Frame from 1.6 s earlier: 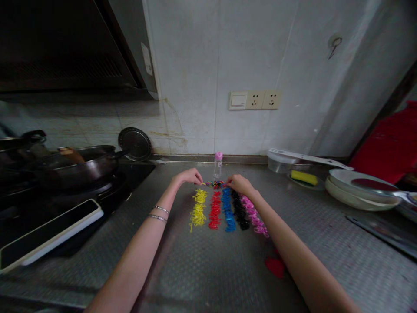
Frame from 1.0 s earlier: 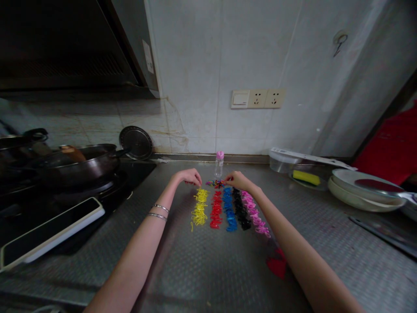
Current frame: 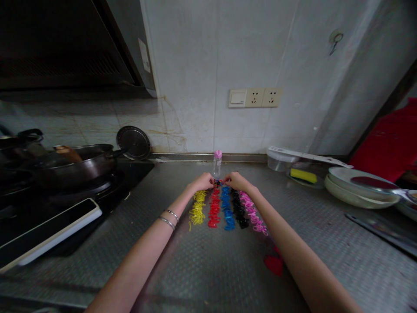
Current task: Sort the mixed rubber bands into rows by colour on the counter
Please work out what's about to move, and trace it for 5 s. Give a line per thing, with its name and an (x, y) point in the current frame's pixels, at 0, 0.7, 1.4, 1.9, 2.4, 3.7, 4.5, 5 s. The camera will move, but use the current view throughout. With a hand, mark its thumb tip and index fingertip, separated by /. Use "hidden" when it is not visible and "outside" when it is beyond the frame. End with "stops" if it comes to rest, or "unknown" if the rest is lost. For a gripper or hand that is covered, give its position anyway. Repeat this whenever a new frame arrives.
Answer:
left hand: (213, 187)/(214, 188) (212, 188)/(214, 188) (213, 190)/(216, 191) (213, 184)/(214, 185) (212, 182)/(214, 183) (218, 180)/(218, 180) (217, 177)/(217, 177) (216, 189)/(218, 190)

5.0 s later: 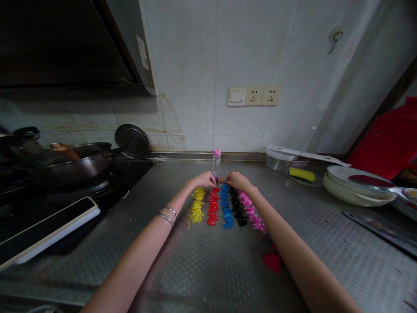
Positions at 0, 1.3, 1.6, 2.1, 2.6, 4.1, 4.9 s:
left hand: (215, 187)/(217, 188) (206, 177)/(207, 178) (204, 178)/(206, 179) (203, 178)/(205, 178) (202, 177)/(204, 178) (198, 177)/(199, 177) (199, 177)/(199, 177)
right hand: (227, 182)/(225, 182) (229, 180)/(227, 180) (225, 181)/(222, 178) (225, 179)/(223, 179) (223, 178)/(221, 178) (205, 181)/(204, 181) (223, 181)/(222, 181)

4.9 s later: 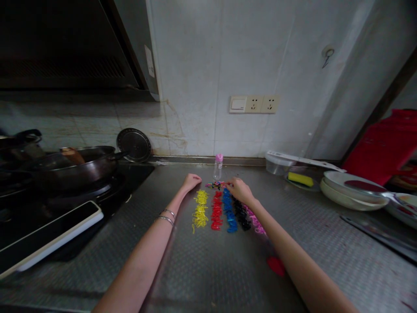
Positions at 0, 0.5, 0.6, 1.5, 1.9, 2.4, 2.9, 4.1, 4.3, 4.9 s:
left hand: (201, 181)/(202, 181) (205, 185)/(205, 182) (207, 185)/(206, 182) (210, 184)/(210, 184) (225, 193)/(226, 193) (202, 183)/(201, 185) (200, 184)/(201, 186) (198, 184)/(199, 186) (198, 184)/(199, 186) (207, 186)/(205, 187)
right hand: (226, 186)/(225, 185) (233, 185)/(231, 186) (234, 186)/(232, 186) (236, 184)/(235, 185) (236, 184)/(235, 185) (232, 183)/(230, 183) (226, 186)/(224, 185) (224, 187)/(221, 186) (228, 187)/(226, 186) (240, 187)/(238, 187)

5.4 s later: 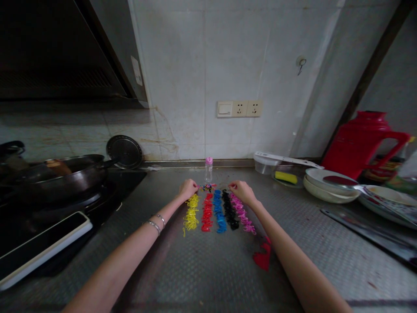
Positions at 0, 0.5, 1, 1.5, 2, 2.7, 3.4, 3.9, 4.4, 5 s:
left hand: (198, 188)/(198, 190) (206, 182)/(208, 182) (231, 190)/(233, 190) (190, 174)/(191, 182) (189, 177)/(190, 184) (188, 178)/(190, 185) (189, 179)/(190, 186) (190, 179)/(191, 185) (199, 187)/(199, 187) (197, 184)/(199, 185)
right hand: (232, 188)/(229, 187) (236, 185)/(234, 185) (240, 185)/(238, 185) (233, 187)/(231, 186) (215, 187)/(215, 187) (214, 188)/(214, 188) (214, 187)/(215, 187) (232, 188)/(231, 189) (238, 184)/(236, 185) (237, 183)/(236, 184)

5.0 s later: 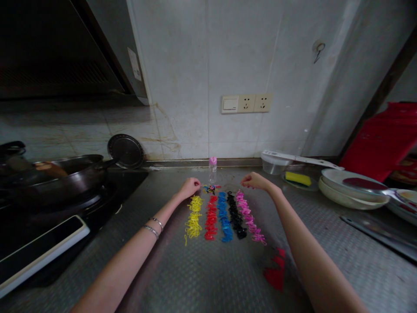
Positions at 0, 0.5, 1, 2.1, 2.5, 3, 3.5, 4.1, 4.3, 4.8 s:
left hand: (200, 186)/(202, 187) (236, 190)/(236, 191) (219, 178)/(216, 186) (193, 180)/(194, 186) stops
right hand: (244, 185)/(242, 186) (246, 181)/(243, 183) (247, 182)/(243, 183) (221, 189)/(215, 187) (232, 187)/(225, 183) (239, 186)/(233, 186) (219, 186)/(218, 185) (218, 187)/(218, 188) (218, 187)/(218, 188) (221, 185)/(219, 186)

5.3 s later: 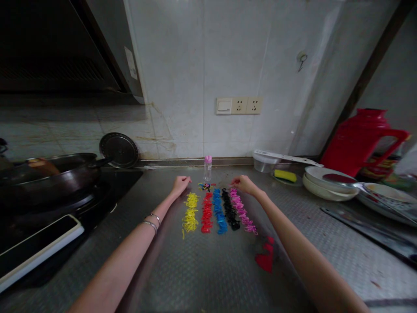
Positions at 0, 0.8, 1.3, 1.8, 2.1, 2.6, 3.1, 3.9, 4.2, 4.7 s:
left hand: (190, 179)/(192, 183) (212, 185)/(212, 187) (212, 185)/(214, 186) (205, 191)/(208, 191) (188, 183)/(190, 185) (187, 184)/(189, 187) (187, 185)/(189, 187) (188, 187)/(190, 188) (194, 190)/(197, 189) (198, 189)/(200, 190)
right hand: (234, 186)/(232, 186) (242, 187)/(236, 188) (243, 188)/(237, 188) (242, 189)/(236, 189) (230, 190)/(226, 190) (210, 191)/(210, 191) (211, 190)/(211, 191) (228, 189)/(226, 190) (230, 187)/(227, 187) (229, 186)/(225, 186)

